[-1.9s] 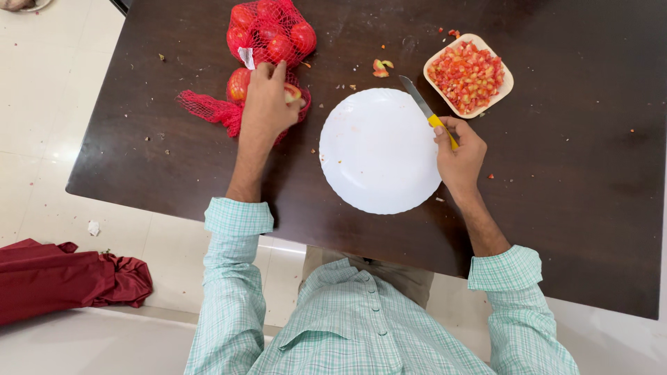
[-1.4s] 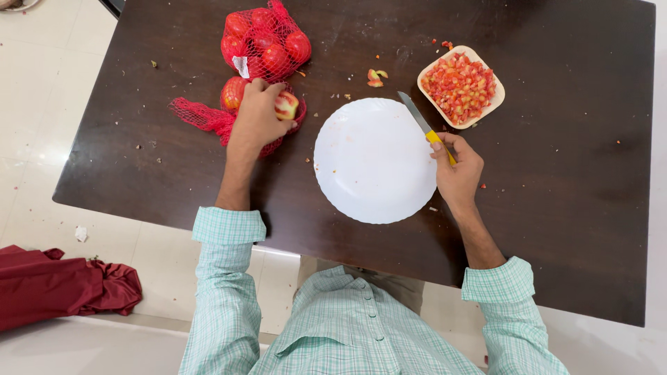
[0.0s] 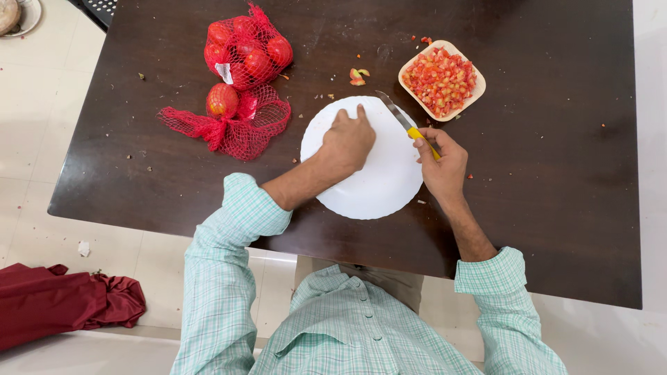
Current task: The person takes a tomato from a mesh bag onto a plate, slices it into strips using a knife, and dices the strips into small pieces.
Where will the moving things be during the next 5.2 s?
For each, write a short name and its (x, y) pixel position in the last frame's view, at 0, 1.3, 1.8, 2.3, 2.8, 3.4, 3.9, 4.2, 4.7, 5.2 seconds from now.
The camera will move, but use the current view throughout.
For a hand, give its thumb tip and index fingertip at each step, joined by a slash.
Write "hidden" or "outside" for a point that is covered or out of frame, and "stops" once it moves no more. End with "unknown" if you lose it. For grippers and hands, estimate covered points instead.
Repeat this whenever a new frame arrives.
yellow-handled knife: (410, 128) (379, 164) (377, 159) (379, 160) (379, 160) (382, 162) (379, 160) (376, 161) (374, 153) (378, 190)
left hand: (348, 151)/(355, 111) (358, 165)/(368, 130) stops
right hand: (418, 138)/(418, 132) (379, 185)/(385, 159) (378, 177)/(380, 147) (381, 180)/(381, 150) (381, 180)/(381, 150) (384, 180)/(383, 151) (380, 178)/(379, 149) (377, 179)/(378, 150) (376, 177)/(377, 148) (379, 225)/(382, 192)

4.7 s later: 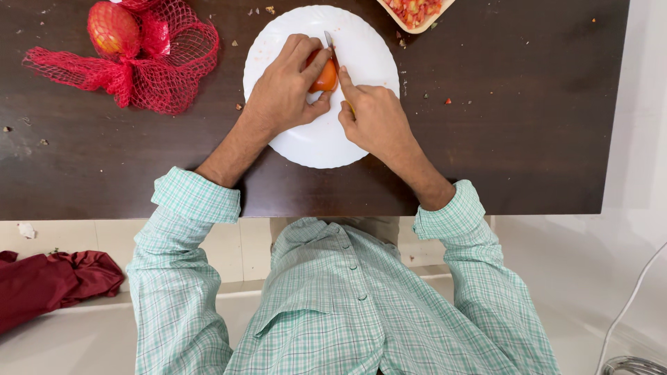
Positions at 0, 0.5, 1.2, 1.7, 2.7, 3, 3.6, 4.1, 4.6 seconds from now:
yellow-handled knife: (339, 75) (348, 123) (355, 88) (346, 90) (337, 69) (335, 70) (353, 136) (349, 96) (341, 86)
right hand: (344, 106)/(342, 69) (354, 163)/(353, 125) (359, 118)/(355, 81) (353, 119)/(348, 81) (348, 111)/(344, 75) (348, 117)/(345, 75) (358, 174)/(355, 138) (353, 131)/(353, 96) (347, 122)/(346, 87)

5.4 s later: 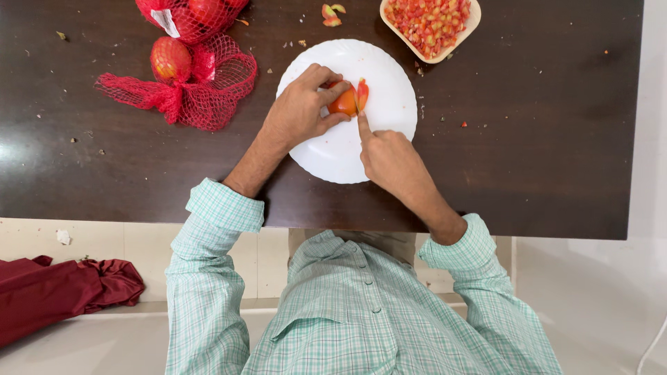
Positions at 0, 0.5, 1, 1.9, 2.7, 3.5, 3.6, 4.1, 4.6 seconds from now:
yellow-handled knife: (359, 112) (373, 148) (365, 121) (358, 111) (353, 104) (361, 148) (366, 154) (366, 132) (367, 128)
right hand: (368, 151)/(366, 115) (377, 187)/(375, 152) (368, 154)/(368, 123) (362, 149)/(361, 115) (362, 143)/(361, 109) (368, 189)/(368, 153) (373, 194)/(371, 159) (370, 166)/(370, 133) (369, 159)/(370, 128)

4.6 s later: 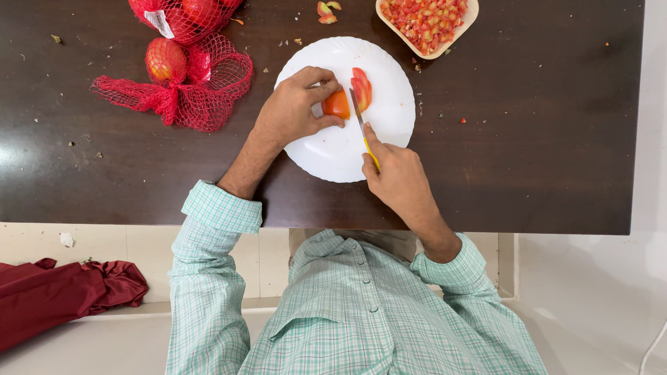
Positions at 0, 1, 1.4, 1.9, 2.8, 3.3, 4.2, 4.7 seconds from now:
yellow-handled knife: (362, 125) (350, 112) (346, 102) (357, 144) (357, 130) (355, 128) stops
right hand: (365, 156)/(365, 125) (352, 146)/(354, 114) (352, 134)/(352, 99) (363, 185)/(364, 150) (358, 164)/(360, 128) (358, 161)/(361, 128) stops

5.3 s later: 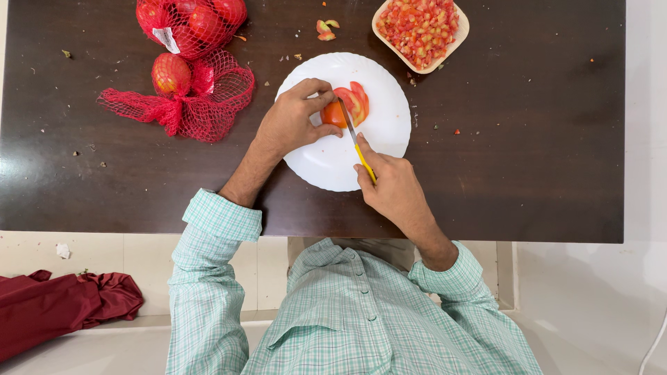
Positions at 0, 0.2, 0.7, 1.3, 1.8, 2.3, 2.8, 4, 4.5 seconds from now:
yellow-handled knife: (354, 138) (356, 137) (354, 137) (354, 135) (352, 133) (352, 132) (351, 130) (347, 121) (346, 117)
right hand: (357, 168)/(357, 135) (358, 168)/(361, 137) (358, 167)/(359, 137) (357, 164)/(358, 133) (356, 164)/(358, 132) (356, 161)/(356, 130) (355, 160)/(355, 130) (351, 158)/(353, 125) (350, 152)/(352, 119)

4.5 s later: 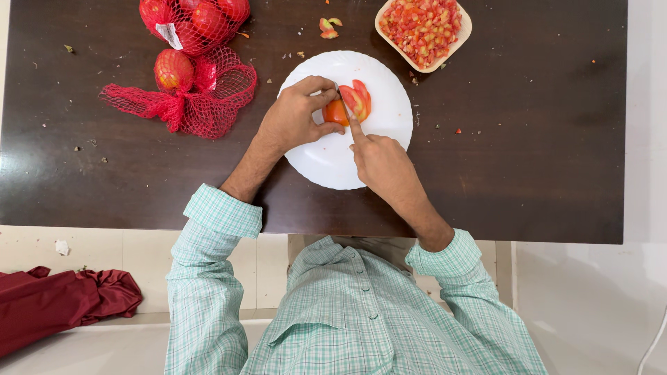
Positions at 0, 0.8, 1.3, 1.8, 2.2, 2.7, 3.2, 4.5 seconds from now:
yellow-handled knife: (347, 115) (345, 111) (344, 110) (350, 123) (352, 132) (352, 138) (357, 150) (349, 130)
right hand: (351, 150)/(353, 117) (351, 145)/(352, 114) (356, 143)/(352, 116) (352, 158)/(353, 127) (355, 167)/(355, 135) (357, 176)/(356, 141) (363, 183)/(362, 153) (350, 160)/(352, 132)

